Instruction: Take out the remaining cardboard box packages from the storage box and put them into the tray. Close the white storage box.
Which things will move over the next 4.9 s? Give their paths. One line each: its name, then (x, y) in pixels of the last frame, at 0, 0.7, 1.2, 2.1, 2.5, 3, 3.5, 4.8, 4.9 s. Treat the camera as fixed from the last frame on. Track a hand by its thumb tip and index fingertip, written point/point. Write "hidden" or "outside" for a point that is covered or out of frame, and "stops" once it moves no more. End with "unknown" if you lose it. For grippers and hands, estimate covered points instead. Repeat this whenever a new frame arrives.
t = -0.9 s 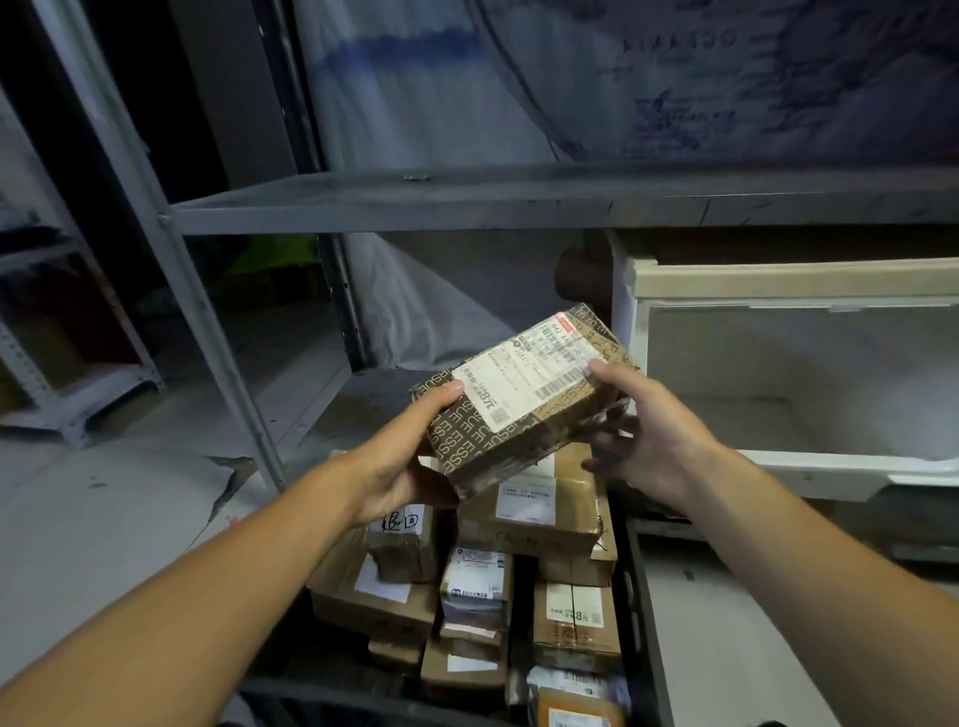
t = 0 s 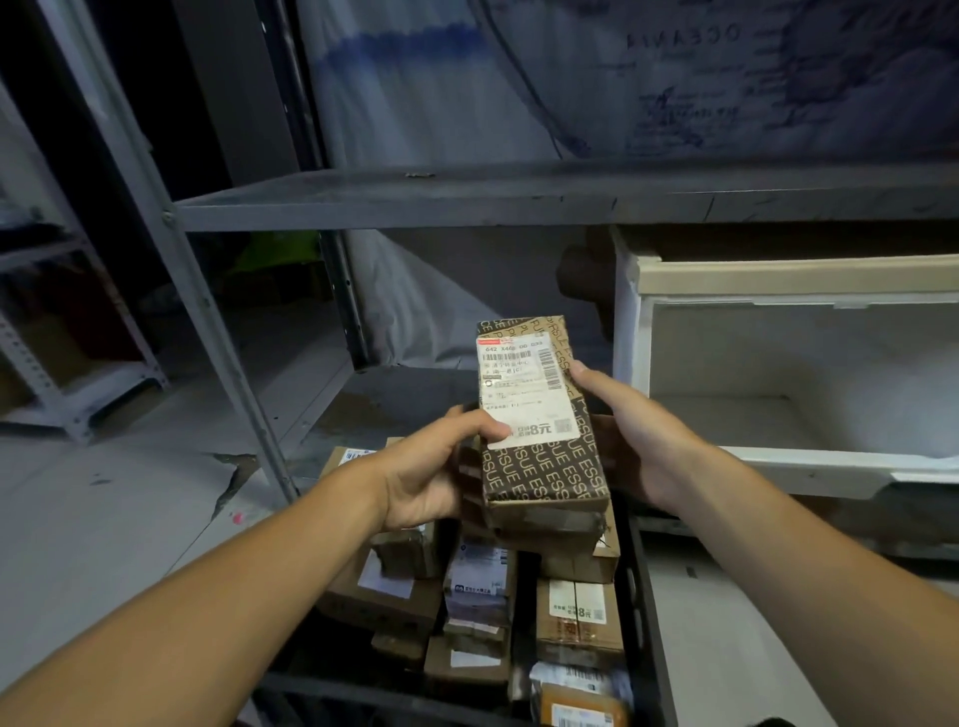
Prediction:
patterned cardboard box with white label: (536, 424) (451, 412) (405, 448) (409, 439) stops
translucent ribbed storage box lid: hidden hidden hidden hidden hidden (855, 297) (842, 295) outside outside
left hand: (513, 441)/(511, 422) (421, 389)/(434, 400) (388, 433)/(398, 433) (402, 433)/(366, 368) (458, 452)/(438, 370) (674, 419)/(658, 332) (748, 338)/(754, 293) (851, 416)/(826, 374) (859, 436)/(835, 390)
right hand: (566, 363)/(550, 396) (483, 380)/(467, 393) (412, 444)/(408, 434) (432, 438)/(465, 379) (490, 472)/(500, 386) (727, 435)/(738, 358) (867, 340)/(857, 291) (958, 433)/(957, 400) outside

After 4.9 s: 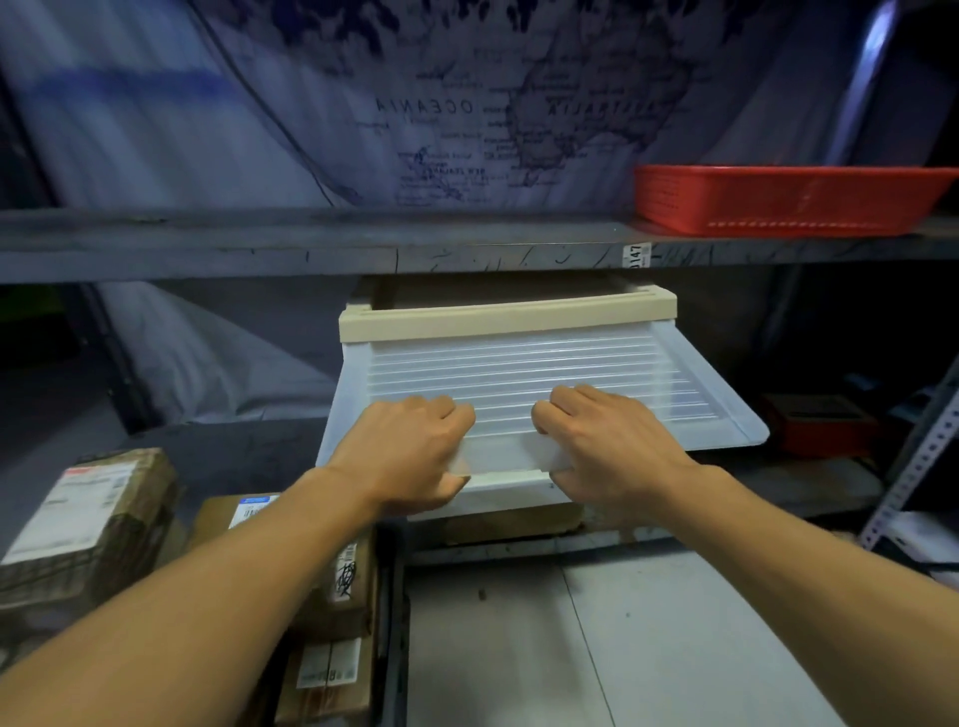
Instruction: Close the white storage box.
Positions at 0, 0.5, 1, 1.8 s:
translucent ribbed storage box lid: (535, 393) (520, 415) (506, 407) (510, 405)
left hand: (477, 463)/(464, 423) (444, 501)/(461, 473) (434, 537)/(447, 502) (429, 476)/(405, 397)
right hand: (558, 456)/(549, 432) (572, 528)/(541, 488) (548, 538)/(536, 509) (475, 476)/(479, 396)

